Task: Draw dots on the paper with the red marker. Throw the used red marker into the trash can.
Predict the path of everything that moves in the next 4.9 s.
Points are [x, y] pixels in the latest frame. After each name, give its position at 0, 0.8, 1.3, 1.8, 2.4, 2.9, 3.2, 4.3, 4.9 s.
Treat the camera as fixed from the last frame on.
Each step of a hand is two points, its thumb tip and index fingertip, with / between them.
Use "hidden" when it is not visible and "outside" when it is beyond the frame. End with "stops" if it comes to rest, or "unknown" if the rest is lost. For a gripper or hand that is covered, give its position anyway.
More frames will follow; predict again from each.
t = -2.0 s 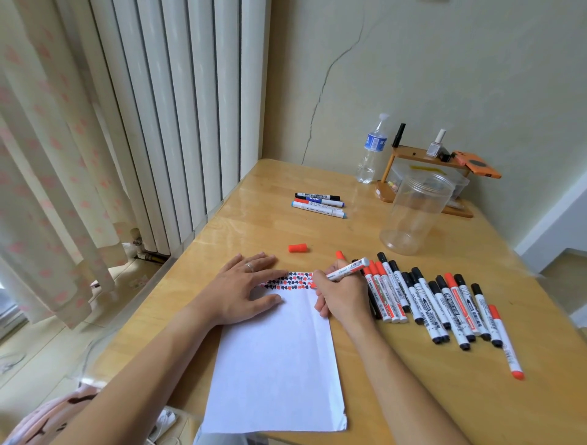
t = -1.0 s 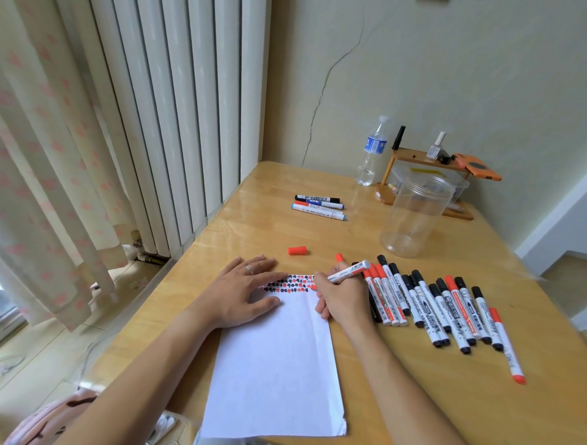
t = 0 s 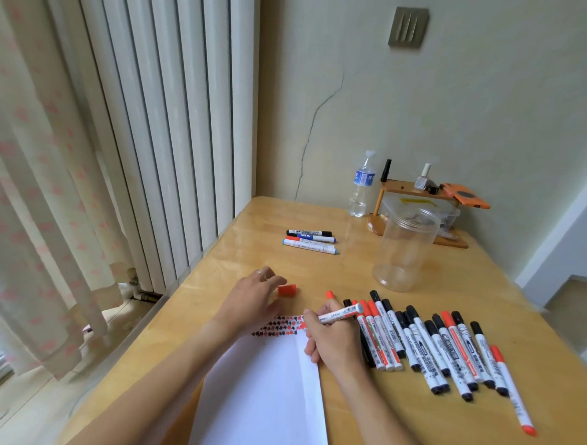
red marker: [334, 316] [325, 316] [307, 309] [303, 320] [299, 321] [316, 290] [350, 315] outside outside
red marker cap: [287, 290] [278, 305] [277, 303] [281, 314] [283, 313] [301, 276] [334, 300] outside outside
left hand: [282, 299]/[286, 281] [277, 309]/[282, 301] [277, 303]/[284, 300] [282, 310]/[282, 315] [280, 311]/[284, 314] [288, 319]/[277, 329] [293, 332]/[278, 330] outside outside
right hand: [308, 313]/[319, 324] [303, 307]/[309, 314] [323, 287]/[314, 292] [296, 323]/[301, 318] [291, 316]/[303, 325] [321, 299]/[322, 302] [355, 324]/[357, 323] outside outside

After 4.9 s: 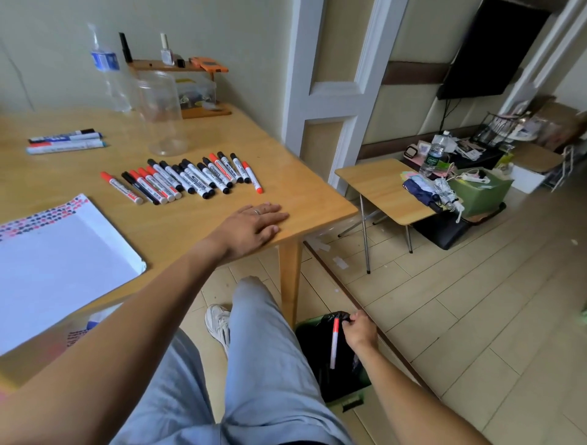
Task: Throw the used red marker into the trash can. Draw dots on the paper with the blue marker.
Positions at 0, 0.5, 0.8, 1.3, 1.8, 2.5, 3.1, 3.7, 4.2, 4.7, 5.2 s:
blue marker: [66, 139] [66, 139] [66, 139] [66, 139] [66, 139] [66, 139] [57, 142] [41, 175] [42, 173] [36, 173] [52, 194]
light blue marker: [66, 147] [66, 147] [66, 147] [66, 147] [66, 147] [66, 147] [54, 149] [40, 179] [36, 174] [18, 169] [18, 152]
black marker: [62, 135] [62, 135] [62, 135] [62, 135] [62, 135] [62, 135] [53, 140] hidden hidden [14, 166] [34, 161]
red marker: [62, 142] [62, 142] [62, 142] [62, 142] [62, 142] [62, 142] [55, 146] [43, 177] [47, 174] [18, 166] [39, 162]
left hand: [276, 225]/[286, 212] [267, 223]/[278, 213] [173, 206]/[187, 200] [48, 223]/[50, 203] [3, 182]/[20, 179] outside/[19, 180] [3, 181]/[18, 181] outside/[5, 187] [12, 192]/[5, 188] [10, 192]/[4, 188] [1, 171]/[21, 179]
right hand: [344, 323]/[349, 320] [330, 211]/[330, 214] [217, 185]/[216, 187] [63, 188]/[62, 189] [73, 192]/[73, 191] [66, 153]/[66, 127] [50, 151]/[49, 137] [39, 183]/[28, 169] [33, 180]/[40, 173] [28, 177]/[34, 170] [38, 194]/[46, 192]

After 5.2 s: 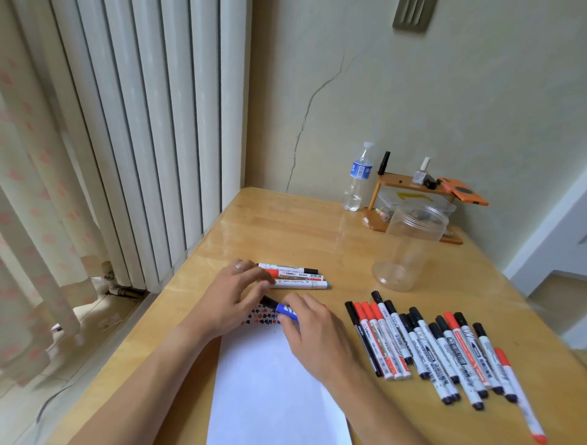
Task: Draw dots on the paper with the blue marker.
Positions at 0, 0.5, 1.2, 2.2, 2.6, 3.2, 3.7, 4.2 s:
blue marker: [288, 313] [289, 312] [316, 291] [339, 306] [336, 305] [335, 306] [296, 347] [328, 306]
black marker cap: [269, 302] [273, 307] [278, 312] [287, 314] [271, 337] stops
white paper with dots: [275, 382] [275, 382] [275, 382] [275, 382] [275, 382] [275, 382] [271, 388] [255, 399]
left hand: [266, 280]/[272, 285] [285, 299]/[284, 313] [274, 311]/[282, 312] [283, 320]/[294, 300] [278, 324]/[289, 297] [263, 328]/[274, 296] [262, 323]/[271, 290] [263, 328]/[272, 301]
right hand: [280, 312]/[285, 309] [283, 310]/[290, 311] [311, 292]/[313, 287] [318, 283]/[307, 290] [310, 299]/[310, 301] [310, 300]/[313, 303] [267, 368]/[277, 317] [303, 291]/[293, 295]

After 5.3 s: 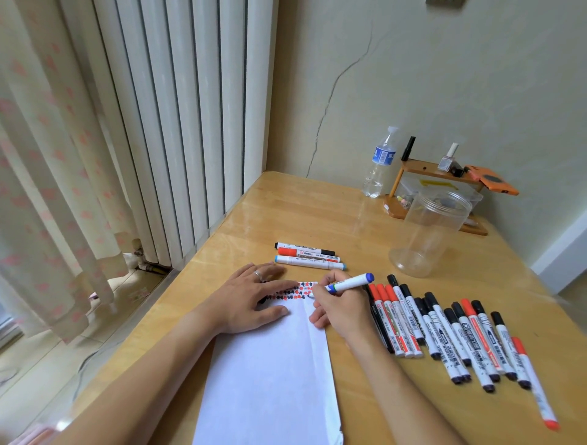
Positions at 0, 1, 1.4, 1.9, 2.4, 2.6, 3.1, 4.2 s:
blue marker: [347, 284] [345, 284] [348, 284] [324, 291] [316, 294] [314, 288] [306, 292] [303, 295]
black marker cap: hidden hidden [268, 296] [277, 281] [274, 282] [273, 277] [270, 279] [267, 291]
left hand: [285, 304]/[297, 278] [285, 306]/[297, 279] [264, 302]/[281, 276] [271, 288]/[279, 282] [273, 288]/[281, 284] [271, 283]/[280, 277] [272, 283]/[282, 278] [274, 290]/[282, 286]
right hand: [317, 289]/[322, 292] [318, 289]/[323, 293] [320, 289]/[324, 294] [299, 287]/[298, 284] [292, 293]/[298, 289] [300, 280]/[299, 276] [299, 302]/[302, 291] [299, 298]/[299, 292]

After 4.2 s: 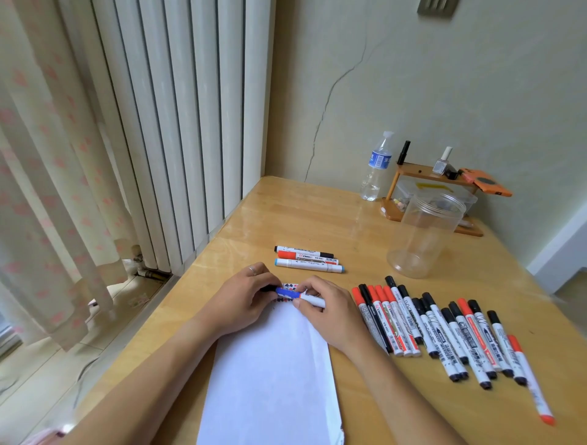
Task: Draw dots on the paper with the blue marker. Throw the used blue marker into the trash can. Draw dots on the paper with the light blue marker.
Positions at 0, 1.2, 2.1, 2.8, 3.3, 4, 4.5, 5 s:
blue marker: [303, 296] [573, 431] outside hidden hidden hidden hidden hidden
black marker cap: [270, 288] [553, 391] outside hidden hidden hidden hidden hidden
light blue marker: [309, 265] [309, 265] [309, 265] [309, 265] [309, 265] [309, 269] [303, 279] [308, 279]
left hand: [274, 292]/[282, 288] outside outside outside [302, 317]/[317, 304] [243, 266]/[247, 255] [249, 266]/[258, 260] [281, 273]/[282, 276]
right hand: [299, 300]/[299, 294] outside outside outside [376, 338]/[369, 334] [312, 278]/[307, 268] [298, 279]/[296, 272] [295, 281]/[290, 275]

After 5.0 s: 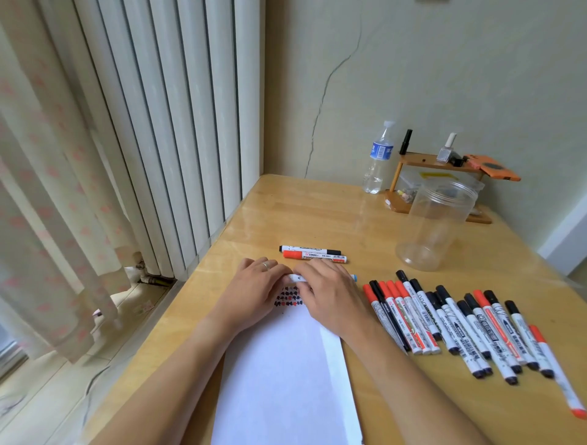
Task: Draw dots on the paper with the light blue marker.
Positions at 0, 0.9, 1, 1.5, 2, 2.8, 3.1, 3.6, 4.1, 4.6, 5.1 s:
light blue marker: [316, 278] [302, 284] [301, 284] [299, 283] [299, 281] [323, 271] [322, 286] [340, 274] [310, 301] [307, 301] [331, 280]
light blue marker cap: [288, 278] hidden hidden hidden hidden [273, 277] [280, 275] [275, 274] stops
white paper with dots: [284, 367] [284, 367] [284, 367] [284, 367] [284, 367] [284, 367] [284, 367] [284, 367] [275, 365] [269, 364] [262, 364]
left hand: [288, 274]/[289, 277] [272, 278]/[280, 285] [274, 277]/[280, 285] [273, 276]/[279, 285] [274, 276]/[283, 282] [278, 281]/[280, 274] [279, 278]/[289, 262] [285, 284]/[283, 257] [281, 280]/[282, 257] [280, 279]/[279, 259] [283, 283]/[287, 257]
right hand: [303, 281]/[298, 275] [289, 282]/[295, 277] [289, 282]/[293, 276] [286, 284]/[296, 278] [289, 283]/[298, 278] [321, 272]/[314, 250] [299, 274]/[303, 271] [320, 266]/[314, 258] [284, 326]/[287, 292] [284, 324]/[283, 291] [313, 272]/[307, 267]

